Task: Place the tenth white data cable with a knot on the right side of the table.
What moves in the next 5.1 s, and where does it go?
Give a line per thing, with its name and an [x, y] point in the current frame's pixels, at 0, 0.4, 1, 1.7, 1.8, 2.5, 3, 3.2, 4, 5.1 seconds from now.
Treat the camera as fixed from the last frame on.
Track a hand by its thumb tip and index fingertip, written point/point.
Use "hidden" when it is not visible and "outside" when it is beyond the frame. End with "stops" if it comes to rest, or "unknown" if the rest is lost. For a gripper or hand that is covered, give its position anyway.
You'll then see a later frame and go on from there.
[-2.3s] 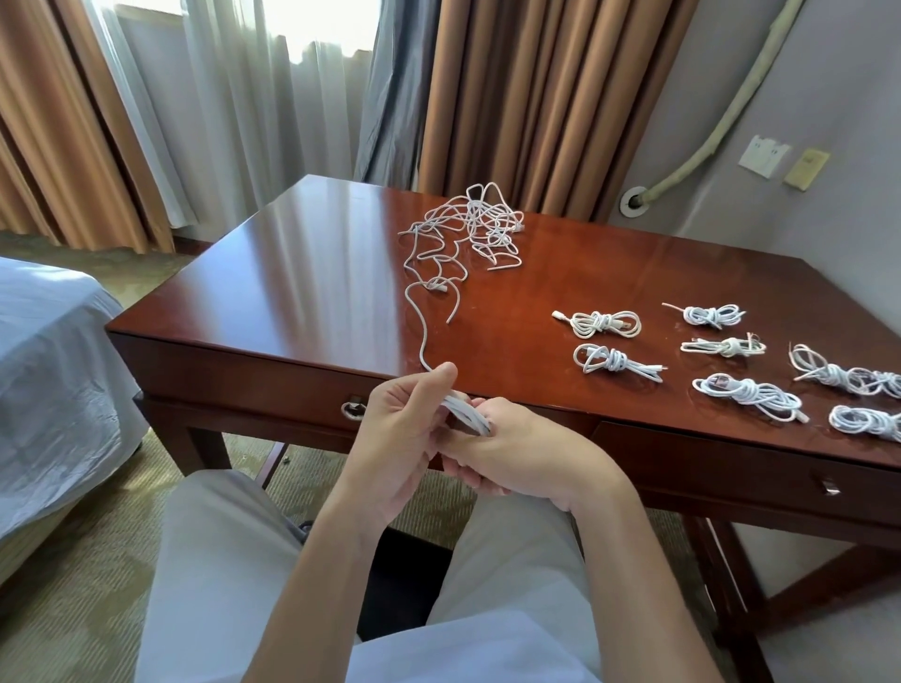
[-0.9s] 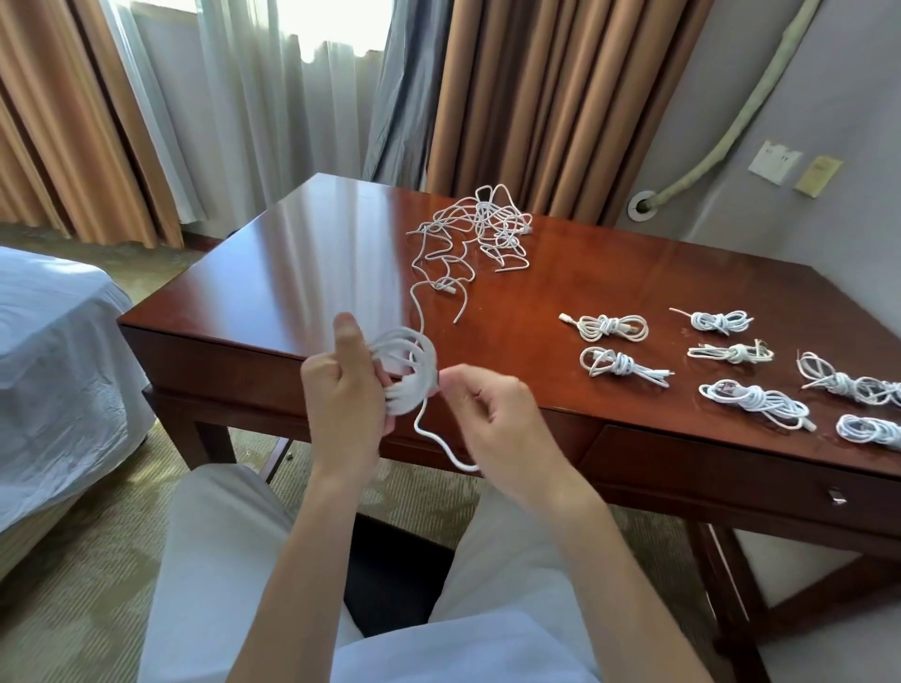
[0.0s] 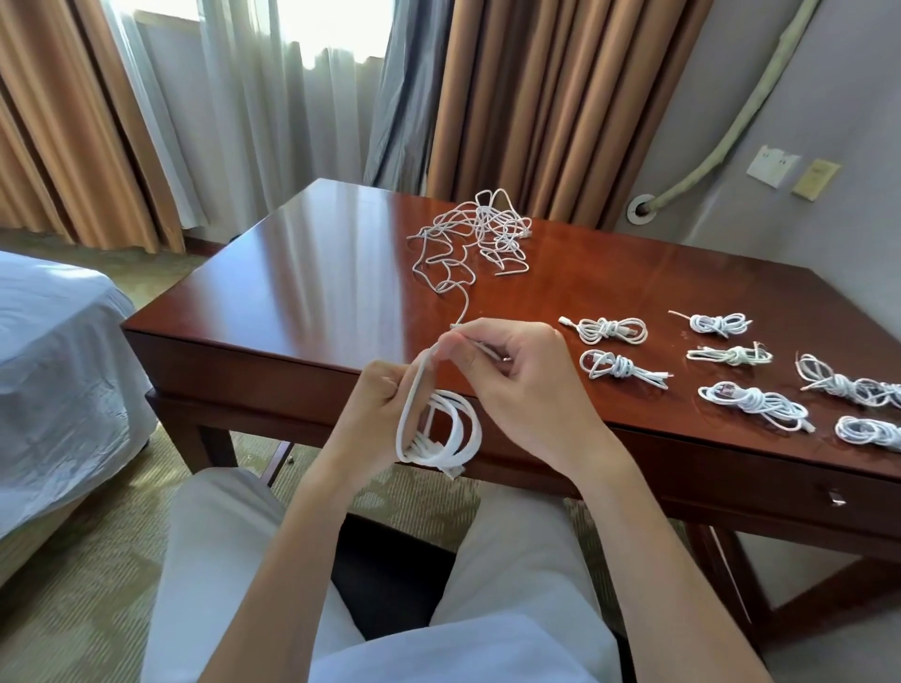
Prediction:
white data cable: [441, 427] [405, 376] [418, 415] [399, 386] [404, 386] [448, 420] [431, 409] [451, 443] [441, 446] [443, 459]
left hand: [438, 350]/[405, 417] [372, 347]/[399, 392] [398, 341]/[382, 415] [334, 335]/[375, 401] [335, 332]/[376, 401] [416, 351]/[429, 428] [409, 341]/[380, 411] [439, 363]/[408, 435] [443, 368]/[412, 445] [435, 375]/[402, 447]
right hand: [442, 334]/[432, 355] [424, 404]/[404, 429] [395, 409]/[409, 416] [395, 432]/[398, 448] [397, 434]/[410, 457] [445, 406]/[429, 405] [414, 437]/[427, 459] [441, 408]/[445, 408] [433, 430]/[437, 435] [419, 434]/[439, 440]

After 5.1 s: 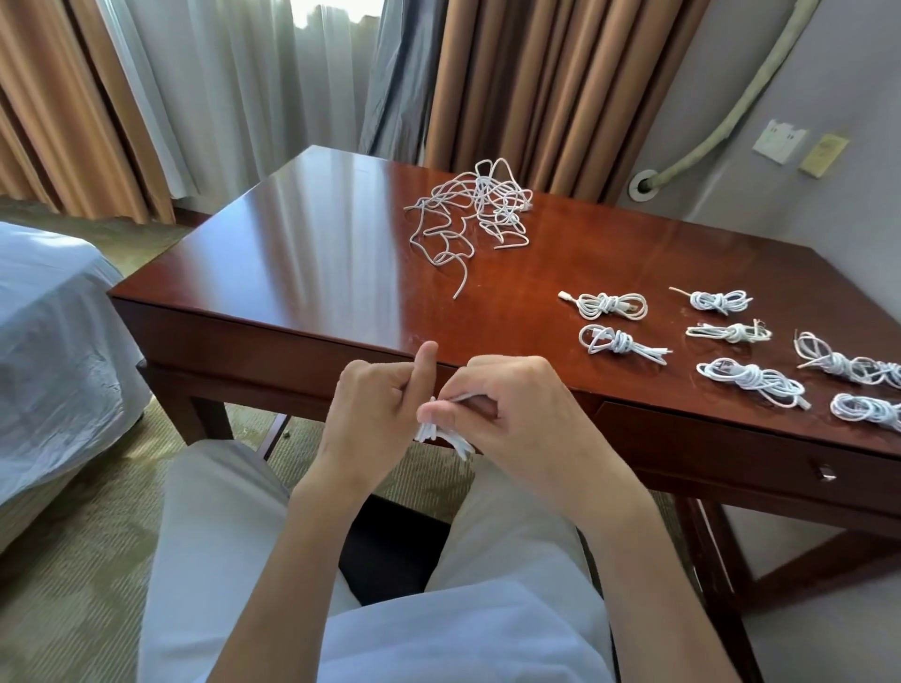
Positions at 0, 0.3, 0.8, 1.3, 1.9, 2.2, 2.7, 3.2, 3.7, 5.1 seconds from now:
white data cable: [441, 430] [431, 439] [396, 417] [451, 368] [469, 374] [445, 400] [454, 396] [464, 398] [457, 398] [468, 400]
left hand: [433, 345]/[398, 418] [402, 341]/[388, 430] [347, 332]/[391, 411] [447, 362]/[455, 346] [427, 365]/[442, 356] [401, 352]/[403, 378] [420, 366]/[434, 375] [428, 378]/[445, 380] [432, 391]/[448, 377] [454, 367]/[445, 388]
right hand: [416, 404]/[436, 410] [406, 411]/[430, 369] [395, 415]/[395, 380] [472, 349]/[461, 343] [490, 353]/[469, 351] [460, 377]/[438, 379] [465, 378]/[438, 374] [475, 382]/[446, 374] [470, 379]/[451, 375] [486, 381]/[476, 369]

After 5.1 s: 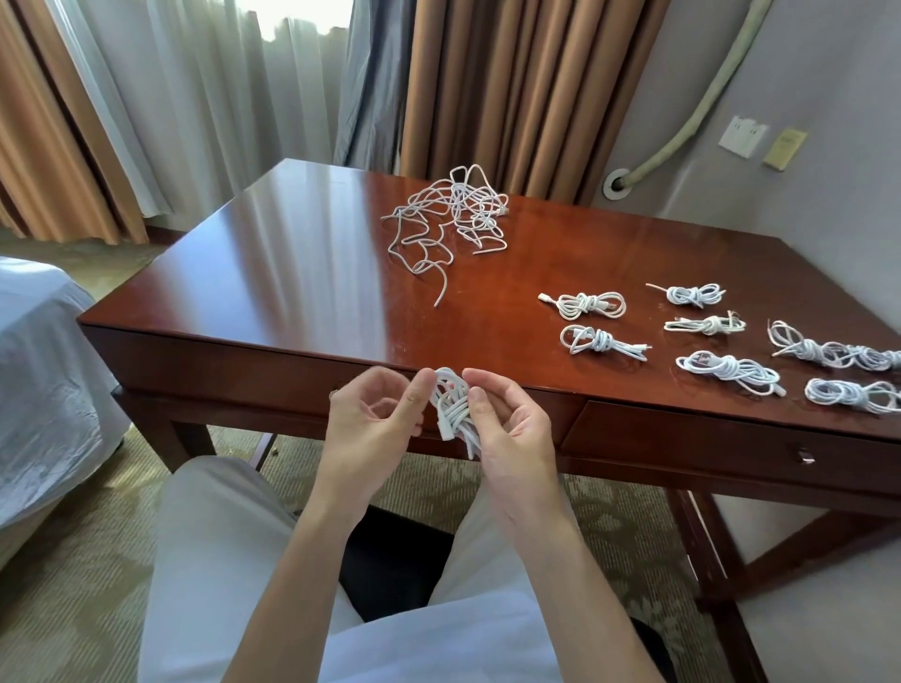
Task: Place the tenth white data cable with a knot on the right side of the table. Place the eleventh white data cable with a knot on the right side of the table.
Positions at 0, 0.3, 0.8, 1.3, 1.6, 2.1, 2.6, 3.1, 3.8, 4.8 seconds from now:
white data cable: [453, 408] [452, 402] [431, 403] [437, 407] [465, 404] [517, 352] [589, 318] [600, 266] [585, 274] [585, 274]
white data cable: [421, 241] [421, 241] [421, 241] [421, 241] [421, 241] [421, 241] [421, 241] [421, 241] [421, 241] [418, 260]
left hand: [436, 377]/[429, 398] [430, 385]/[437, 402] [407, 387]/[407, 415] [421, 398]/[401, 426] [419, 399]/[438, 430] [477, 365]/[483, 357] [549, 311]/[569, 299] [584, 255]/[576, 259] [544, 261]/[551, 262] [400, 281]/[416, 284]
right hand: [470, 389]/[459, 377] [429, 424]/[446, 371] [448, 402]/[429, 383] [453, 405]/[454, 419] [481, 395]/[463, 413] [547, 363]/[526, 352] [615, 336]/[603, 323] [615, 273]/[617, 263] [624, 277]/[609, 257] [434, 241]/[424, 257]

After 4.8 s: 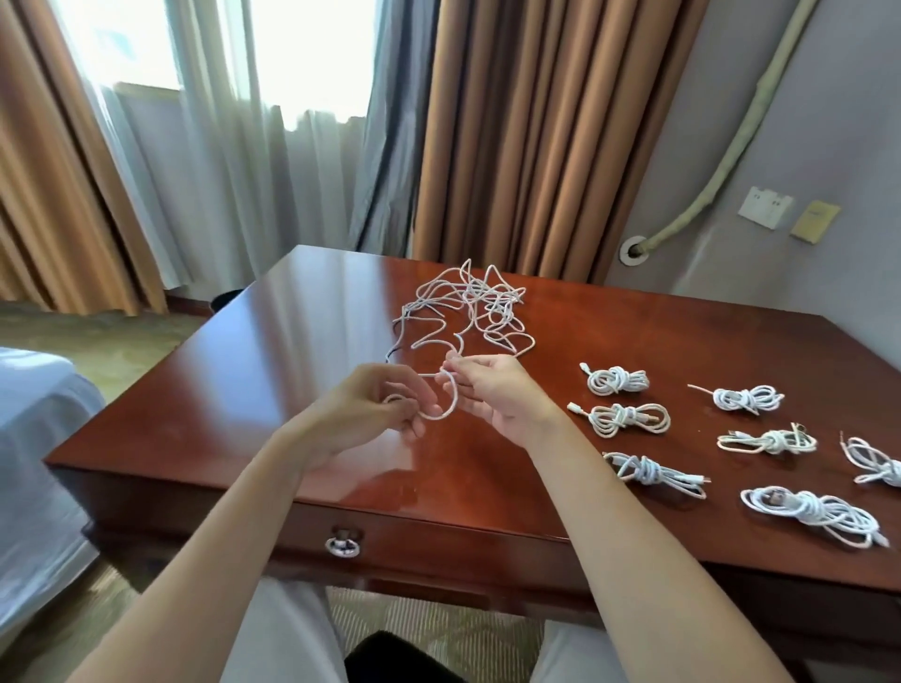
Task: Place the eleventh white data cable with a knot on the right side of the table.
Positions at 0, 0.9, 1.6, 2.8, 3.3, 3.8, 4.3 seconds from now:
white data cable: [429, 369] [471, 381] [478, 361] [459, 392] [498, 381] [503, 414] [506, 418]
tangled white cables: [479, 303] [479, 303] [479, 303] [479, 303] [466, 323] [475, 333] [481, 347]
left hand: [409, 406]/[428, 412] [466, 378]/[472, 397] [452, 369]/[440, 392] [389, 412]/[413, 408] [380, 354]/[365, 439] [400, 373]/[425, 424] [494, 475]/[507, 478]
right hand: [447, 356]/[436, 372] [484, 378]/[480, 379] [538, 355]/[516, 343] [548, 313]/[534, 323] [635, 349]/[613, 339] [633, 371]/[614, 369] [620, 393]/[611, 366]

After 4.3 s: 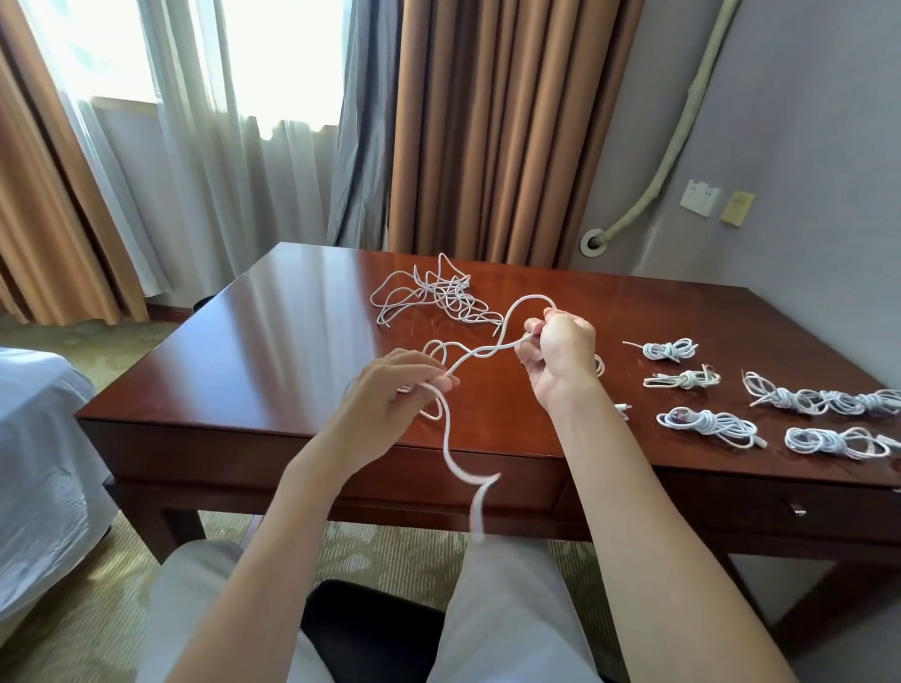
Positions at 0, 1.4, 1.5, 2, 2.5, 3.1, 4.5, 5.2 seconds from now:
white data cable: [465, 360] [487, 461] [491, 453] [469, 433] [446, 436] [435, 462] [423, 462] [425, 505]
left hand: [449, 386]/[459, 390] [383, 330]/[383, 348] [408, 363]/[416, 338] [375, 339]/[387, 364] [395, 378]/[411, 405] [404, 400]/[440, 414] [376, 412]/[397, 425] [413, 476]/[428, 492]
right hand: [549, 331]/[542, 311] [461, 375]/[448, 397] [469, 367]/[456, 392] [464, 385]/[451, 410] [460, 393]/[430, 413] [447, 409]/[430, 447] [430, 417]/[429, 471] [410, 448]/[416, 474]

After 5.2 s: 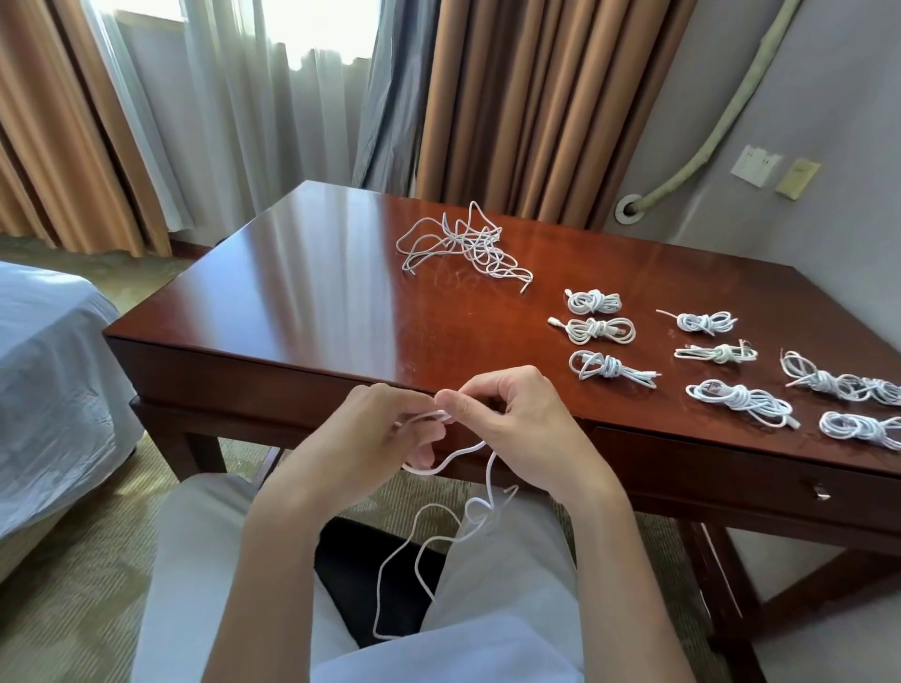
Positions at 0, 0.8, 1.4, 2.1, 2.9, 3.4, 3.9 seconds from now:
white data cable: [448, 448] [443, 407] [421, 381] [430, 368] [432, 400] [431, 463] [432, 421]
left hand: [437, 419]/[451, 436] [405, 371]/[428, 382] [375, 340]/[396, 360] [393, 341]/[414, 354] [398, 364]/[387, 419] [455, 399]/[439, 430] [408, 363]/[413, 400]
right hand: [437, 390]/[441, 417] [459, 354]/[435, 381] [434, 367]/[434, 396] [445, 363]/[421, 378] [466, 359]/[487, 400] [452, 393]/[436, 346] [439, 368]/[434, 416]

